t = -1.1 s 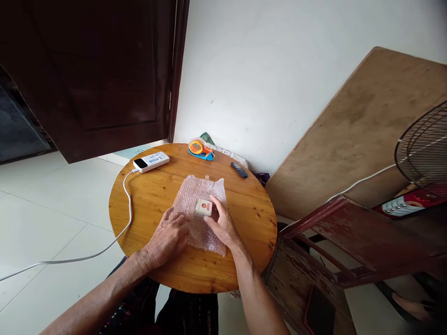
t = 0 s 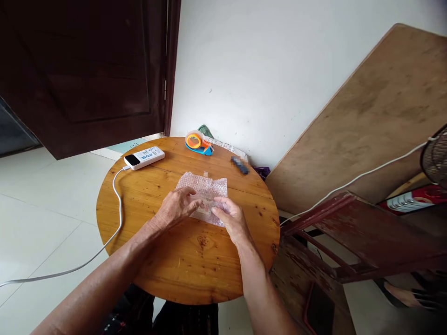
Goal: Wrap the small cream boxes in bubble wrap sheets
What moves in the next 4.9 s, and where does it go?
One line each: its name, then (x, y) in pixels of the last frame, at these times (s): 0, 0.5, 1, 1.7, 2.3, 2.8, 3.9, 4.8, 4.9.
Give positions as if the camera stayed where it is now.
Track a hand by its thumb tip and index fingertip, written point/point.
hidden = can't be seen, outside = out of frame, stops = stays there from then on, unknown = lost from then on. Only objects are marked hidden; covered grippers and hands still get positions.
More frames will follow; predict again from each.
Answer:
pinkish bubble wrap sheet: (203, 198) (204, 204) (203, 202) (196, 199) (206, 199) (212, 208) (205, 203) (200, 200) (202, 206)
left hand: (197, 200)/(195, 196) (195, 207)/(194, 208) (195, 208)/(196, 205) (174, 205)/(169, 200) (194, 208)/(194, 206) (196, 216)/(195, 221) (203, 219)/(202, 215) (203, 218)/(202, 207) (202, 219)/(202, 207)
right hand: (212, 208)/(213, 201) (210, 210)/(212, 213) (211, 215)/(201, 213) (195, 219)/(191, 215) (196, 218)/(193, 203) (227, 218)/(230, 207) (209, 209)/(212, 196) (210, 226)/(205, 200) (217, 219)/(214, 200)

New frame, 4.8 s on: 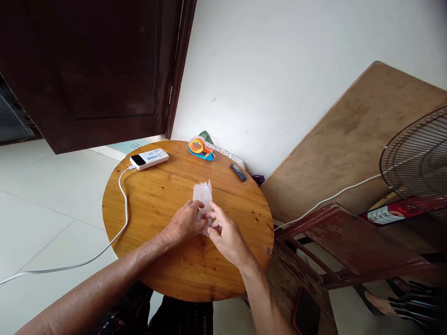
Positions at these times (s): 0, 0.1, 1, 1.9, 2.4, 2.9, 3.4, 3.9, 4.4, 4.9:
pinkish bubble wrap sheet: (203, 203) (204, 208) (204, 206) (202, 204) (206, 202) (205, 222) (204, 230) (198, 215) (198, 212) (200, 212)
left hand: (204, 220)/(203, 209) (203, 221)/(203, 209) (204, 222)/(208, 214) (202, 223)/(209, 219) (200, 221)/(203, 211) (199, 221)/(201, 208) (199, 230)/(205, 215) (195, 209)/(189, 213) (200, 214)/(194, 201) (200, 214)/(196, 205)
right hand: (212, 227)/(208, 202) (218, 221)/(216, 203) (213, 203)/(211, 200) (203, 197)/(204, 199) (208, 198)/(207, 195) (210, 221)/(209, 223) (209, 229)/(206, 229) (202, 214)/(199, 211) (201, 202)/(204, 211) (204, 198)/(203, 204)

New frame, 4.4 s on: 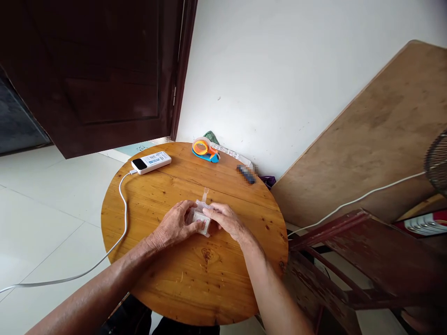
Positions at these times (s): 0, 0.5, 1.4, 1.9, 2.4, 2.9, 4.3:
left hand: (202, 222)/(197, 208) (202, 222)/(199, 211) (203, 226)/(198, 197) (201, 220)/(198, 203) (200, 217)/(198, 204) (197, 225)/(201, 210) (200, 218)/(197, 207)
right hand: (203, 209)/(207, 219) (207, 204)/(206, 211) (205, 204)/(203, 208) (205, 205)/(202, 210) (207, 204)/(202, 208) (205, 202)/(201, 207) (204, 211)/(196, 211)

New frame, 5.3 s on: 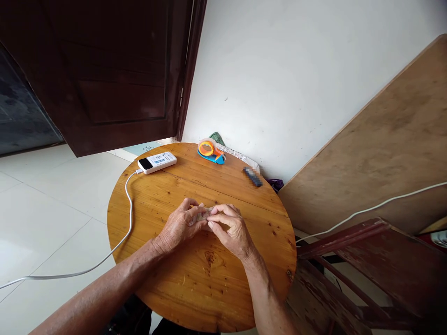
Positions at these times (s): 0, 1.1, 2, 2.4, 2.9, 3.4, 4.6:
left hand: (204, 221)/(206, 211) (198, 224)/(205, 211) (195, 218)/(203, 212) (196, 218)/(203, 214) (189, 216)/(195, 210) (192, 215)/(194, 208) (200, 213)/(197, 202)
right hand: (211, 219)/(205, 222) (222, 212)/(216, 216) (211, 219)/(204, 214) (214, 218)/(207, 218) (215, 216)/(211, 214) (212, 220)/(208, 212) (209, 191)/(209, 199)

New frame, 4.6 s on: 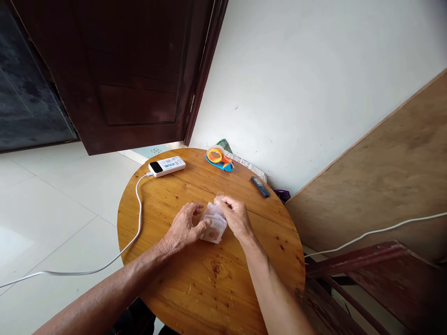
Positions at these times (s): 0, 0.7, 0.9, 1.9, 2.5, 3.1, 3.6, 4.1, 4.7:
pinkish bubble wrap sheet: (214, 224) (219, 227) (215, 229) (219, 221) (217, 221) (215, 221) (215, 221) (209, 230) (212, 242)
left hand: (207, 221)/(204, 209) (212, 225)/(210, 219) (211, 226)/(209, 222) (195, 207)/(189, 215) (195, 204)/(193, 206) (203, 221)/(206, 211) (203, 216)/(202, 210) (202, 217)/(201, 213) (199, 225)/(202, 224)
right hand: (217, 199)/(216, 208) (234, 207)/(234, 201) (220, 218)/(222, 210) (238, 218)/(238, 218) (240, 220)/(241, 212) (227, 226)/(224, 216) (222, 226)/(220, 226) (216, 257)/(211, 258) (231, 249)/(228, 246)

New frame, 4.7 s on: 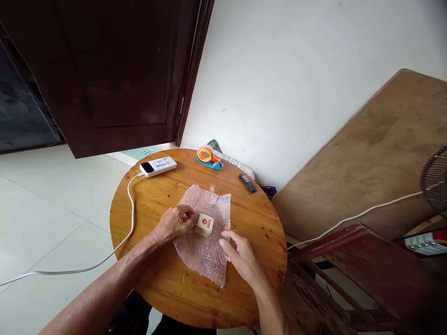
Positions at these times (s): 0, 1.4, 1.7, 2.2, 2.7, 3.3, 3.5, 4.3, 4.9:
right hand: (222, 240)/(219, 238) (207, 232)/(207, 216) (207, 232)/(207, 216) (209, 228)/(209, 212) (203, 230)/(204, 210) stops

